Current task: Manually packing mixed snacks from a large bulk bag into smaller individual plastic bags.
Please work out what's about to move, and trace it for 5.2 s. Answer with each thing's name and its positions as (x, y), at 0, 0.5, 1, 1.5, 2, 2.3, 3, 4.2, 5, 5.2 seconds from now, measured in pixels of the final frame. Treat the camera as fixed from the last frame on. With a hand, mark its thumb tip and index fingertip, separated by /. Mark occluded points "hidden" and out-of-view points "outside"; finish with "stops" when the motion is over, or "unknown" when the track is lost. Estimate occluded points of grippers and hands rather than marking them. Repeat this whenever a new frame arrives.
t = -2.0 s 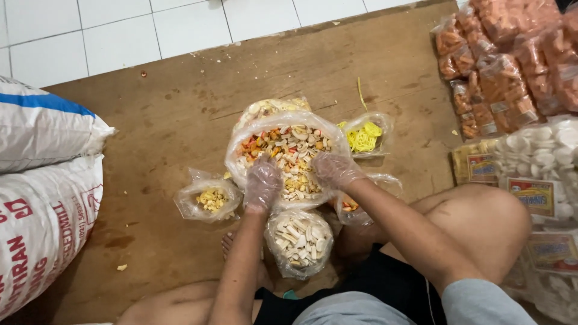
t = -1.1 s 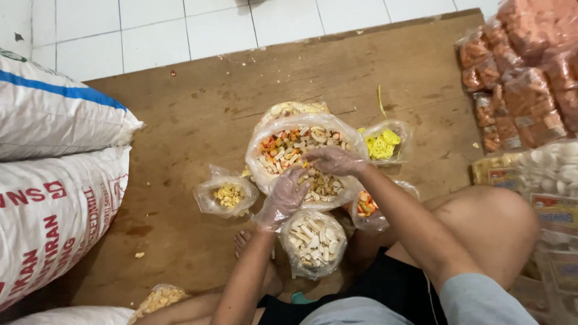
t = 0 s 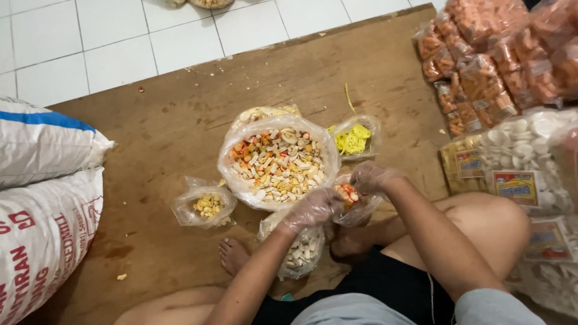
left hand: (344, 209)/(344, 207) (264, 186)/(262, 187) (259, 191)/(258, 194) (260, 188)/(259, 191) (265, 177)/(262, 183) (265, 169)/(265, 172) (291, 168)/(291, 173) (289, 164)/(288, 172) (258, 166)/(252, 150) (265, 168)/(255, 150)
right hand: (356, 188)/(352, 188) (312, 163)/(311, 159) (306, 145)/(305, 140) (307, 145)/(309, 144) (303, 157)/(303, 151) (307, 157)/(307, 153) (316, 158)/(320, 159) (328, 171)/(336, 176) (264, 151)/(253, 140) (259, 151)/(257, 147)

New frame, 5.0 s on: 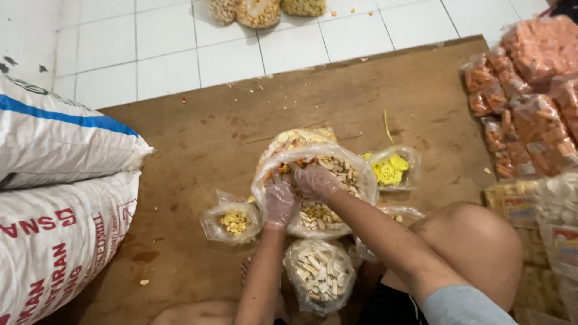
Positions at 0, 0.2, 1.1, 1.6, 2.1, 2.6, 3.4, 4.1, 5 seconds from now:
left hand: (294, 193)/(289, 176) (300, 194)/(291, 175) (291, 194)/(287, 183) (291, 188)/(292, 176) (330, 195)/(328, 184) (400, 239)/(401, 236) (332, 209)/(332, 201) (322, 202)/(328, 199) (308, 205)/(306, 193)
right hand: (303, 179)/(293, 167) (297, 178)/(295, 174) (304, 177)/(304, 181) (311, 178)/(315, 180) (369, 191)/(362, 187) (394, 230)/(395, 227) (340, 198)/(343, 195) (343, 206)/(343, 197) (339, 199)/(337, 193)

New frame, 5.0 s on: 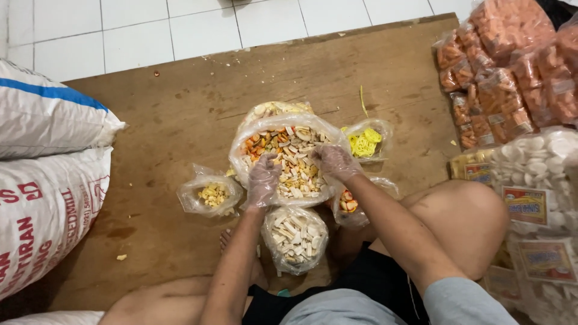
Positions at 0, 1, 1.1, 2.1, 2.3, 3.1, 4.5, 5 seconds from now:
left hand: (282, 168)/(280, 157) (271, 164)/(271, 156) (270, 163)/(270, 155) (276, 167)/(277, 160) (281, 170)/(281, 162) (378, 215)/(372, 202) (257, 170)/(257, 167) (258, 166)/(259, 160)
right hand: (314, 165)/(313, 160) (317, 164)/(315, 167) (313, 167)/(309, 163) (308, 165)/(309, 168) (310, 164)/(311, 169) (367, 189)/(368, 195) (286, 148)/(278, 132) (282, 153)/(285, 146)

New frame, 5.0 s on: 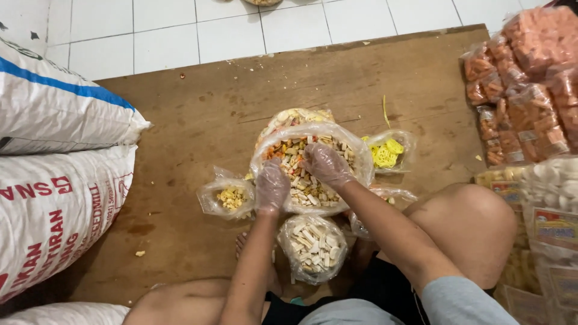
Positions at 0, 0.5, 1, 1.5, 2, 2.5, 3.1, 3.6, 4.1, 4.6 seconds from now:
left hand: (279, 177)/(280, 171) (306, 173)/(304, 171) (395, 221)/(394, 209) (350, 196)/(349, 193) (316, 192)/(312, 174) (300, 177)/(306, 167) (307, 183)/(306, 185) (327, 183)/(327, 185) (393, 242)/(391, 234) (355, 204)/(353, 197)
right hand: (303, 165)/(306, 158) (322, 175)/(323, 170) (378, 182)/(378, 182) (388, 211)/(388, 207) (342, 188)/(346, 190) (332, 183)/(329, 183) (328, 183)/(328, 180) (340, 178)/(342, 175) (386, 209)/(394, 211) (364, 200)/(371, 201)

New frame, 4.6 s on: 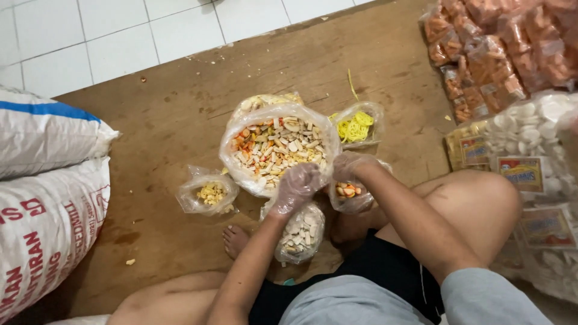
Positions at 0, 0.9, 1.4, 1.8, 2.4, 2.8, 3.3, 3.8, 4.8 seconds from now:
large clear bag of mixed snacks: (279, 148) (279, 148) (274, 146) (272, 139) (272, 141) (267, 140) (270, 136) (272, 135) (257, 153)
left hand: (319, 178)/(318, 172) (263, 170)/(255, 173) (225, 150)/(223, 159) (218, 145)/(220, 154) (216, 148)/(219, 150) (215, 145)/(217, 148) (217, 143)/(218, 151) (204, 150)/(209, 144) (201, 154)/(203, 158)
right hand: (327, 173)/(336, 173) (274, 136)/(268, 131) (236, 139)/(236, 140) (236, 143)/(235, 137) (274, 153)/(273, 154) (234, 141)/(234, 142) (239, 145)/(241, 143) (234, 151)/(237, 146) (279, 171)/(274, 156)

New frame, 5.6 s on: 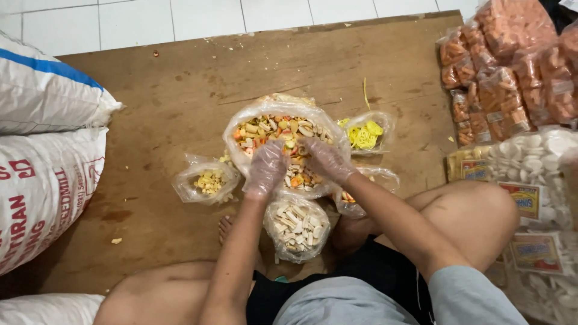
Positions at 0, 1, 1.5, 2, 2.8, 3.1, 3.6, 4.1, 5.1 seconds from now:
pale round cracker: hidden hidden (310, 145) (299, 200) hidden hidden hidden hidden hidden
left hand: (285, 158)/(282, 153) (302, 163)/(298, 162) (293, 150)/(290, 151) (290, 147)/(292, 144) (296, 155)/(298, 151) (329, 165)/(328, 161) (359, 193)/(360, 188) (309, 165)/(298, 168) (347, 184)/(341, 188)
right hand: (303, 165)/(298, 147) (315, 156)/(318, 155) (313, 145)/(309, 138) (303, 194)/(296, 192) (308, 160)/(307, 159) (321, 147)/(323, 145) (365, 164)/(364, 164) (353, 176)/(351, 174) (333, 165)/(336, 164)

